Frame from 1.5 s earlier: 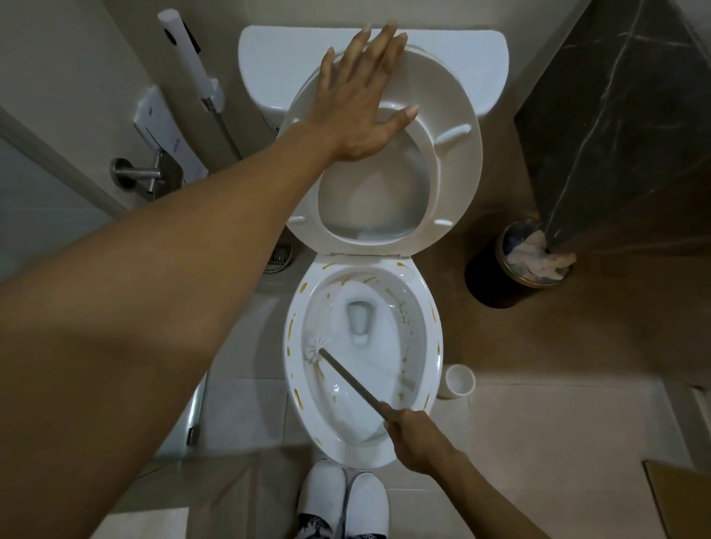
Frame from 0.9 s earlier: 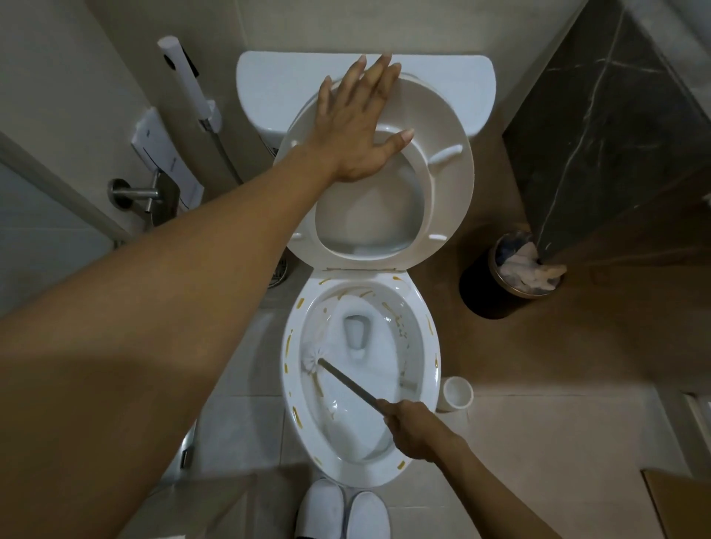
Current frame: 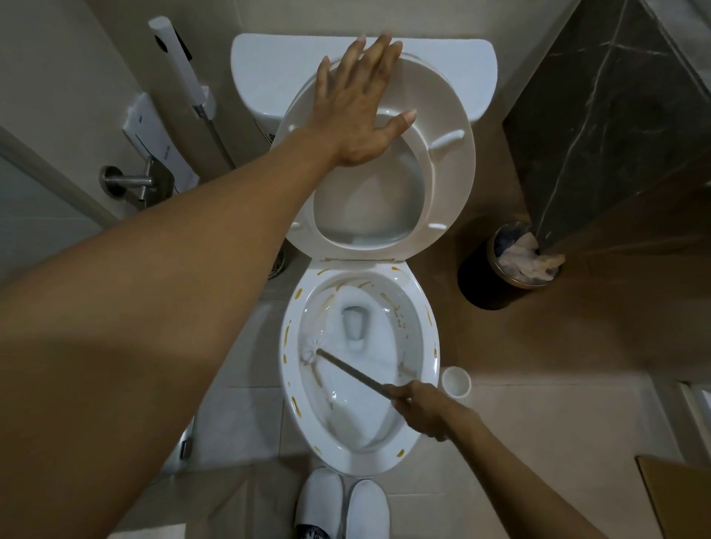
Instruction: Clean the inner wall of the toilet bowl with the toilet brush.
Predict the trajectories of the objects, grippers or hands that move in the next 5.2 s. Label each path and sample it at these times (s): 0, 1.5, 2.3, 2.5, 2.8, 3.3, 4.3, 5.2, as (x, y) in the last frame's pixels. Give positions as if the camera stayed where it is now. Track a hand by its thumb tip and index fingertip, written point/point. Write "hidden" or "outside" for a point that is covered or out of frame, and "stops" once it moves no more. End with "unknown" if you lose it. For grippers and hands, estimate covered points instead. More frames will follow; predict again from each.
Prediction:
toilet brush with white bristles and gray handle: (351, 371) (354, 373) (354, 363) (370, 409) (360, 384) (378, 412) (397, 403) (383, 407)
right hand: (394, 391)/(382, 388) (396, 380)/(390, 383) (393, 378)/(391, 383) (414, 396)/(405, 397) (400, 393)/(400, 398) (416, 402)/(418, 401) (441, 398)/(431, 400) (424, 396)/(415, 397)

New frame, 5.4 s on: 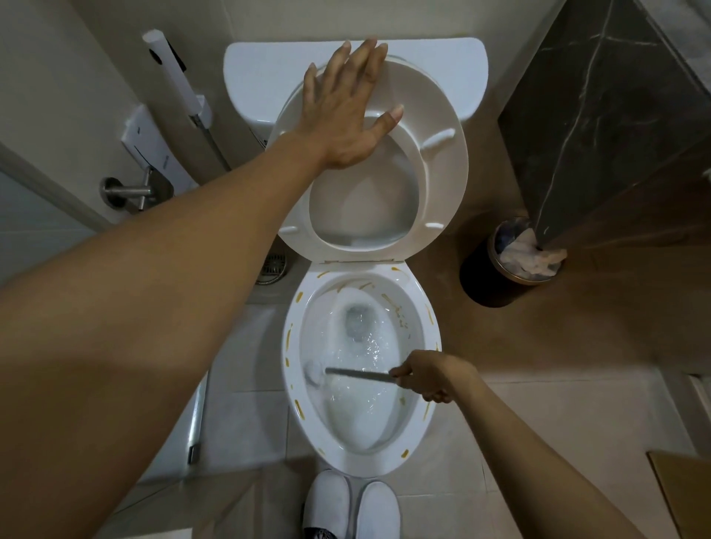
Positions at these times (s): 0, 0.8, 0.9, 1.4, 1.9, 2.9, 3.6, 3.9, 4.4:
toilet brush with white bristles and gray handle: (360, 374) (366, 329) (383, 329) (383, 334) (365, 330) (383, 335) (357, 367) (353, 345) (363, 349)
right hand: (399, 375)/(389, 376) (398, 356)/(392, 351) (408, 365)/(404, 355) (398, 373)/(396, 361) (391, 367)/(387, 355) (400, 368)/(397, 362) (397, 379)/(389, 378) (385, 358)/(383, 360) (394, 361)/(392, 363)

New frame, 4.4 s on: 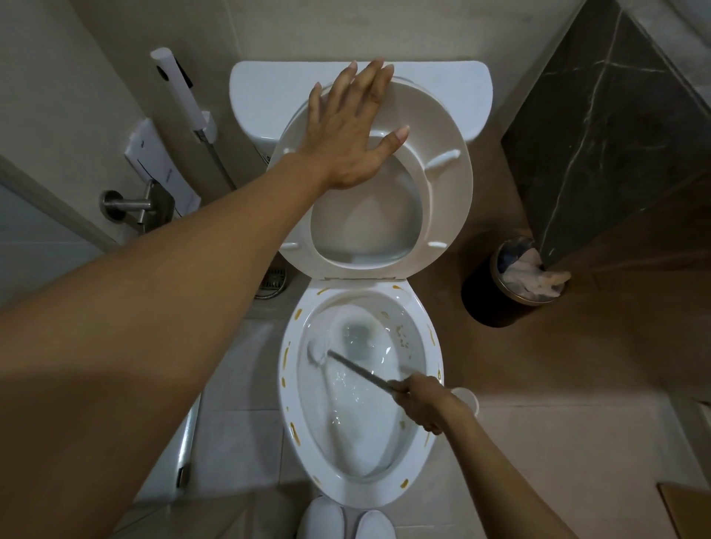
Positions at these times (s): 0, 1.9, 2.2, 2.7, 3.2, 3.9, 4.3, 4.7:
toilet brush with white bristles and gray handle: (362, 372) (415, 379) (419, 409) (426, 418) (428, 402) (418, 359) (399, 342) (387, 344)
right hand: (395, 386)/(393, 387) (460, 396)/(455, 390) (468, 401)/(470, 396) (473, 409)/(475, 417) (465, 394)/(461, 389) (451, 382)/(449, 377) (427, 362)/(429, 362) (414, 367)/(415, 367)

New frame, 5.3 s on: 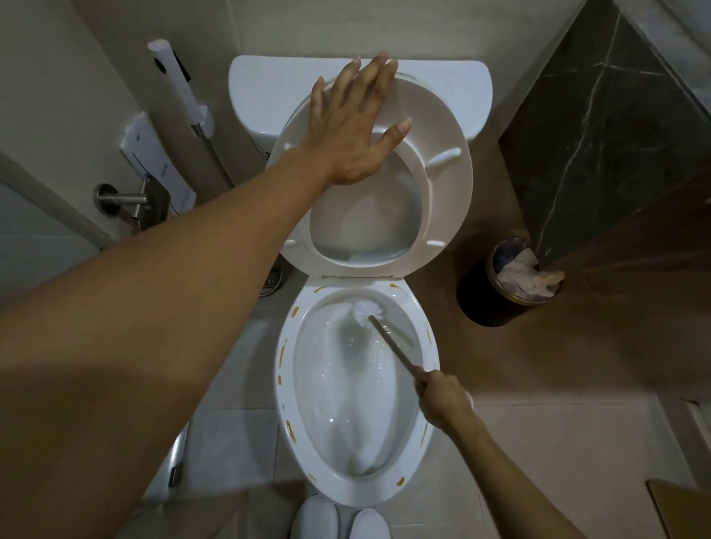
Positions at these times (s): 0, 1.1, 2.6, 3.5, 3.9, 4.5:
toilet brush with white bristles and gray handle: (392, 345) (359, 405) (360, 398) (357, 391) (386, 431) (404, 435)
right hand: (421, 374)/(416, 369) (404, 397)/(392, 393) (407, 404)/(401, 405) (396, 389)/(399, 394) (430, 409)/(429, 409) (451, 409)/(467, 416)

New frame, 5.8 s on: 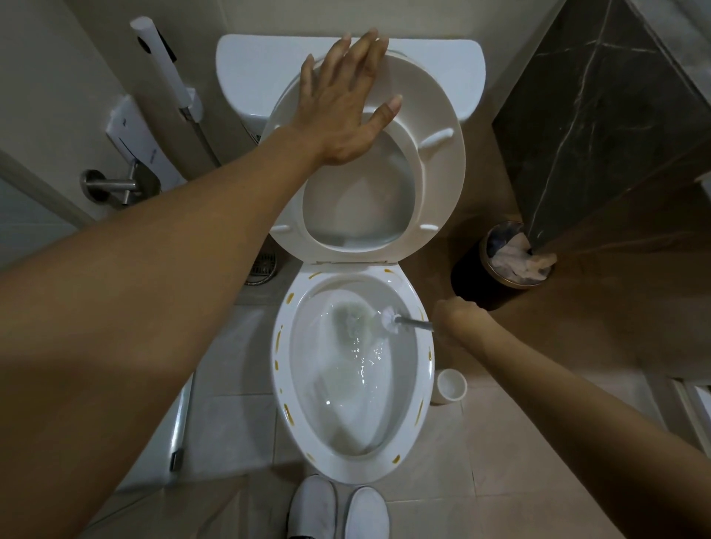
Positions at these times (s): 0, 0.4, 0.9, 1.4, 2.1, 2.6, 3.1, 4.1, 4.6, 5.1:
toilet brush with white bristles and gray handle: (413, 323) (389, 316) (366, 323) (360, 331) (399, 324) (390, 330) (370, 324) (370, 368) (376, 363) (367, 356)
right hand: (446, 332)/(443, 325) (422, 326)/(421, 323) (394, 354)/(392, 353) (387, 358)/(386, 360) (434, 337)/(434, 338) (422, 337)/(428, 335) (403, 337)/(401, 332) (396, 362)/(396, 361) (402, 378)/(404, 397) (391, 376)/(391, 382)

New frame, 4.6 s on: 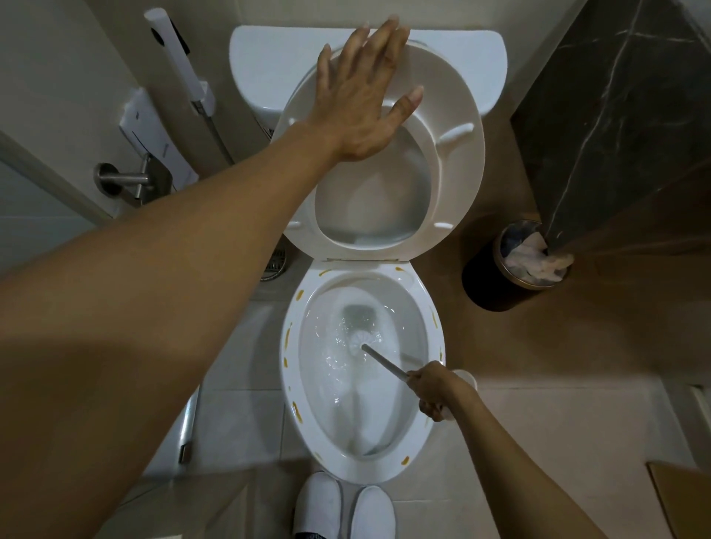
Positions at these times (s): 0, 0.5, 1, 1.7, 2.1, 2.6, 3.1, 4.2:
toilet brush with white bristles and gray handle: (387, 363) (378, 356) (379, 353) (391, 411) (368, 358) (364, 335) (382, 322) (369, 342)
right hand: (413, 380)/(415, 399) (402, 377)/(401, 384) (409, 371)/(404, 375) (427, 398)/(432, 402) (409, 368)/(402, 369) (398, 349)/(394, 352) (416, 339)/(406, 333) (396, 365)/(392, 360)

